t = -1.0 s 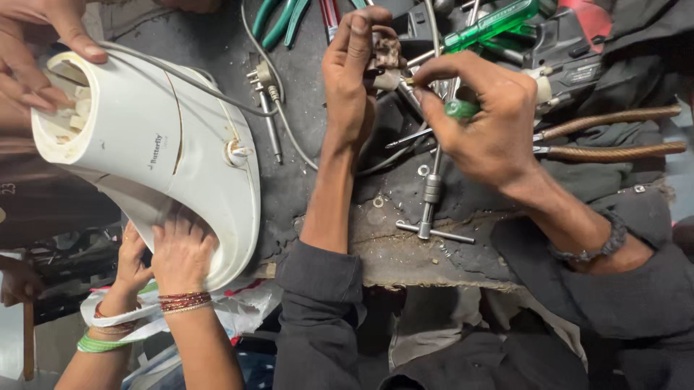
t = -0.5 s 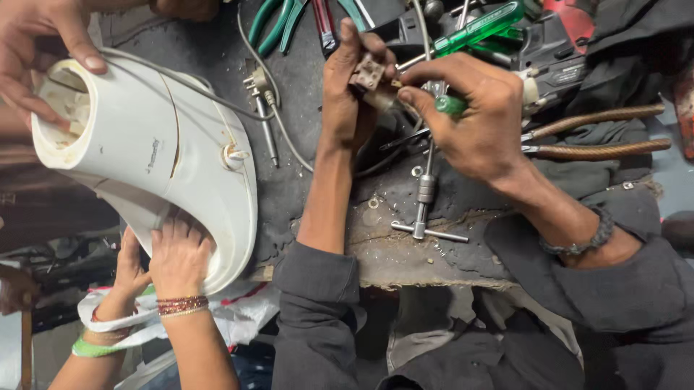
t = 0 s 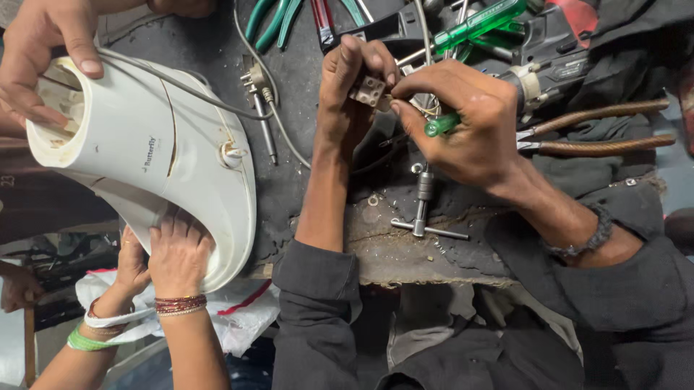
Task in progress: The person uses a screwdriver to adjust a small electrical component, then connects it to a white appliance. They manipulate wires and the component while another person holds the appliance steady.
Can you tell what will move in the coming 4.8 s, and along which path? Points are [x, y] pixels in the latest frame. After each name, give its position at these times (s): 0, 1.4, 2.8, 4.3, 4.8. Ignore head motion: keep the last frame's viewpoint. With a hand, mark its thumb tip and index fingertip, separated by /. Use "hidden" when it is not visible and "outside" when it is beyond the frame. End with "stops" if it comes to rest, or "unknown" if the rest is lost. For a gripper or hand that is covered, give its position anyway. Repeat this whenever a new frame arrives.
small ceramic terminal block: [370, 91] [401, 37] [413, 31] [413, 44] [358, 23]
small green-handled screwdriver: [441, 125] [472, 76] [483, 73] [495, 60] [431, 88]
left hand: [342, 46]/[376, 67] [401, 62]/[395, 1] [412, 62]/[405, 16] [427, 73]/[410, 18] [369, 35]/[349, 6]
right hand: [398, 104]/[402, 95] [426, 64]/[430, 49] [439, 53]/[444, 44] [433, 54]/[434, 38] [415, 88]/[419, 71]

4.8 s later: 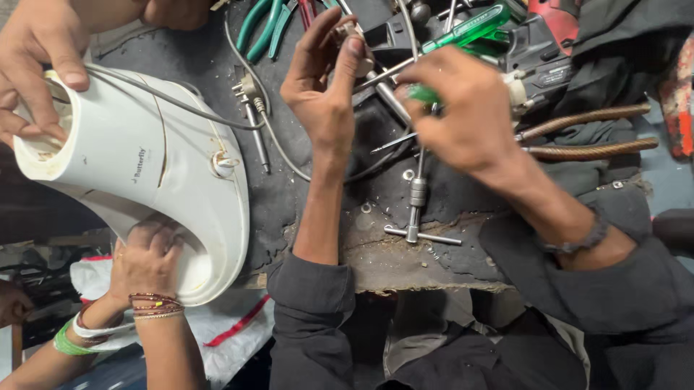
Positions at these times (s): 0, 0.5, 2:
small ceramic terminal block: [347, 32] hidden [387, 42]
left hand: [358, 44]/[337, 16] [363, 49]/[358, 39] [397, 58]/[361, 22]
right hand: [405, 96]/[409, 79] [406, 125]/[432, 90] [430, 94]/[429, 74]

